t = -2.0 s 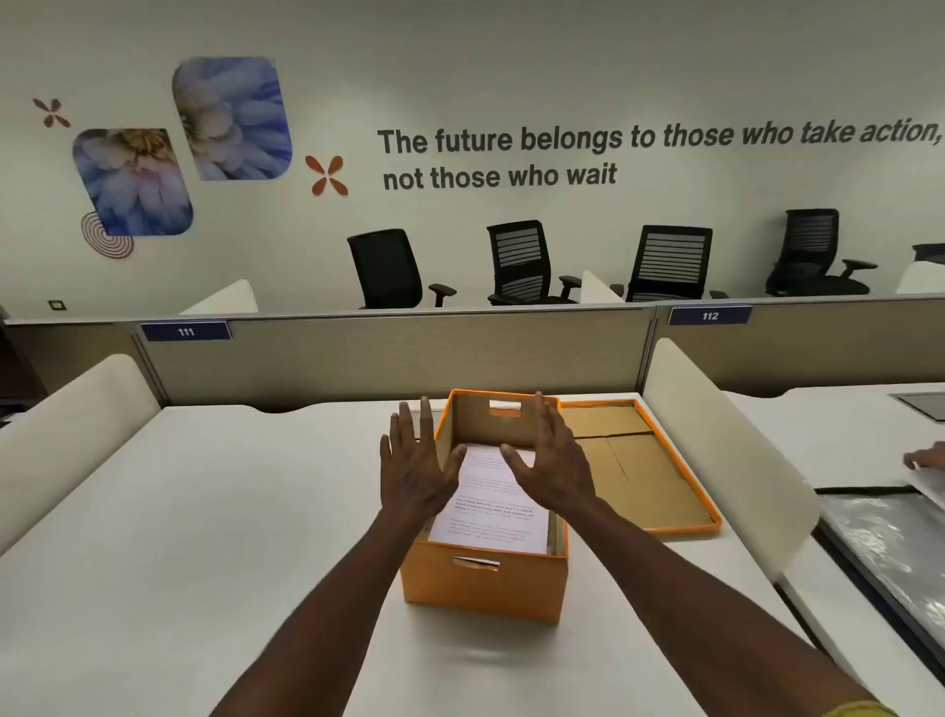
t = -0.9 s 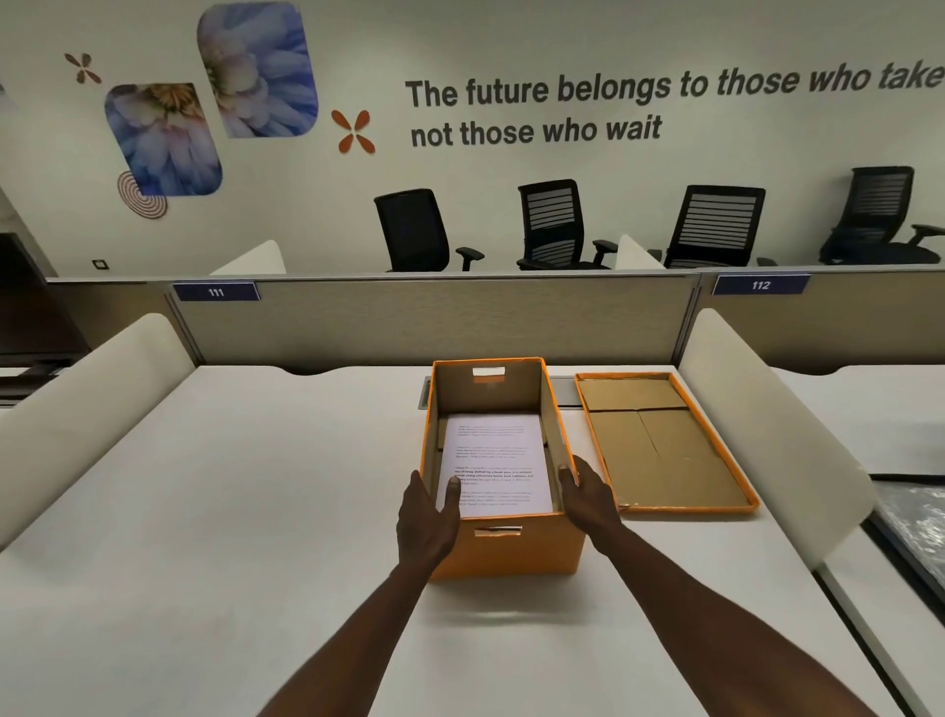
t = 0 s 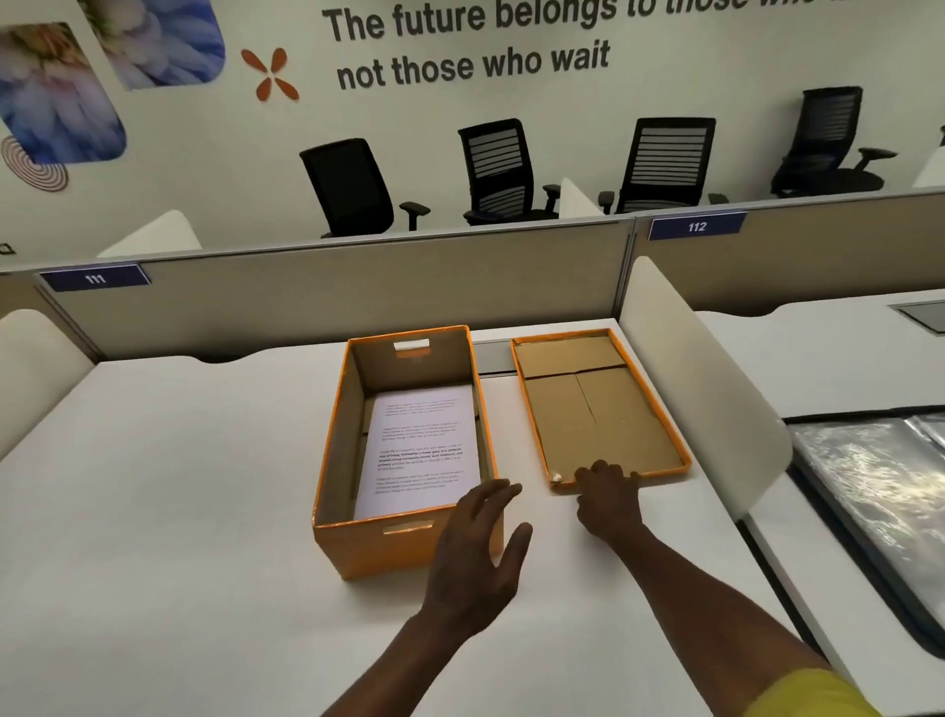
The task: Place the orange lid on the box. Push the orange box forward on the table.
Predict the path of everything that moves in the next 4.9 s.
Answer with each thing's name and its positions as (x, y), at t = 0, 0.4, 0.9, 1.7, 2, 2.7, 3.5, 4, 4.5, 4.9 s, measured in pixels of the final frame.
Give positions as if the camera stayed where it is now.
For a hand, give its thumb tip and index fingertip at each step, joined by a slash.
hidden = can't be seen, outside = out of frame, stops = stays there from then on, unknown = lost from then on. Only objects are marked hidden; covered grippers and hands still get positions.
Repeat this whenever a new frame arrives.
orange box lid: (595, 407) (606, 414) (606, 420) (672, 319) (583, 347) (390, 413) (389, 420) (391, 419) (398, 416) (410, 423)
left hand: (524, 523)/(518, 484) (558, 514)/(543, 505) (573, 490)/(571, 484) (605, 476)/(579, 432) (482, 407)/(480, 386) (328, 441)/(304, 418) (332, 437)/(322, 423) (333, 439)/(326, 432) (340, 389)/(326, 381) (359, 343)/(340, 337)
right hand: (590, 500)/(583, 483) (594, 496)/(588, 492) (593, 452)/(599, 449) (679, 358)/(688, 341) (709, 345)/(682, 314) (466, 418)/(491, 383) (456, 425)/(484, 401) (454, 425)/(485, 402) (447, 387)/(484, 364) (438, 345)/(463, 323)

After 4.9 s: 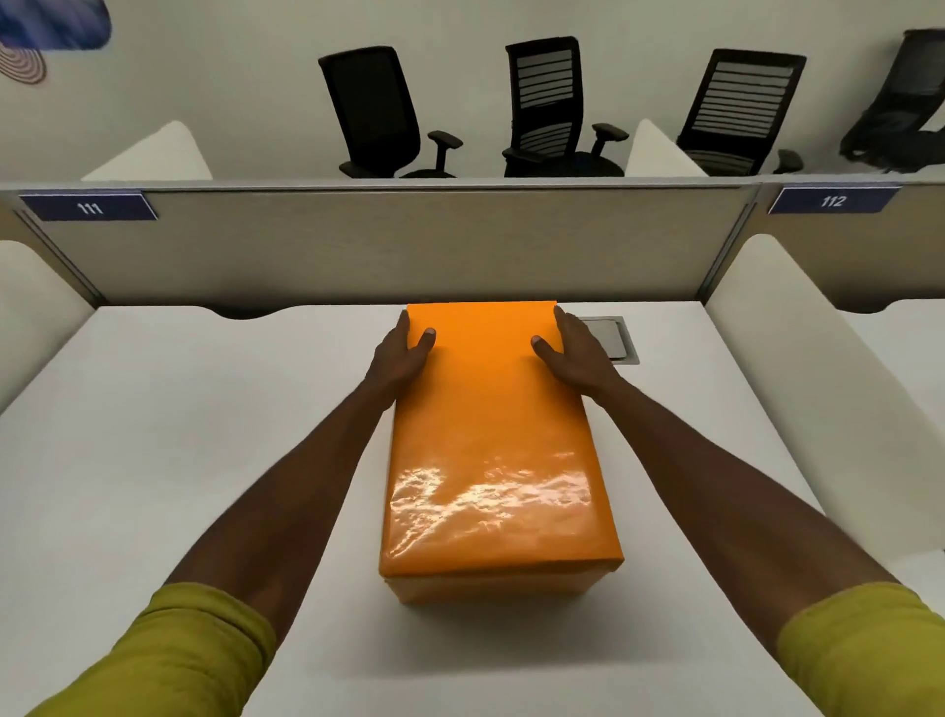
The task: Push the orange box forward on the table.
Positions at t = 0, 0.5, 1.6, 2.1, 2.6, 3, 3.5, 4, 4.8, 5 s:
orange cardboard box: (498, 585) (498, 585) (498, 585) (498, 585) (495, 586) (415, 596) (127, 576) (26, 536) (56, 527) (26, 519)
orange box lid: (493, 433) (490, 435) (479, 435) (465, 455) (477, 448) (390, 451) (59, 431) outside outside outside
left hand: (432, 328)/(403, 314) (440, 335)/(405, 313) (463, 570)/(440, 461) (429, 610)/(388, 476) (434, 601)/(378, 478) (332, 605)/(267, 500) outside outside outside outside
right hand: (533, 338)/(558, 309) (528, 342)/(553, 312) (509, 556)/(553, 463) (552, 527)/(613, 476) (562, 530)/(592, 491) (476, 541)/(510, 491) (152, 509)/(230, 456) (19, 477)/(112, 430) (44, 526)/(34, 451) (17, 517)/(9, 444)

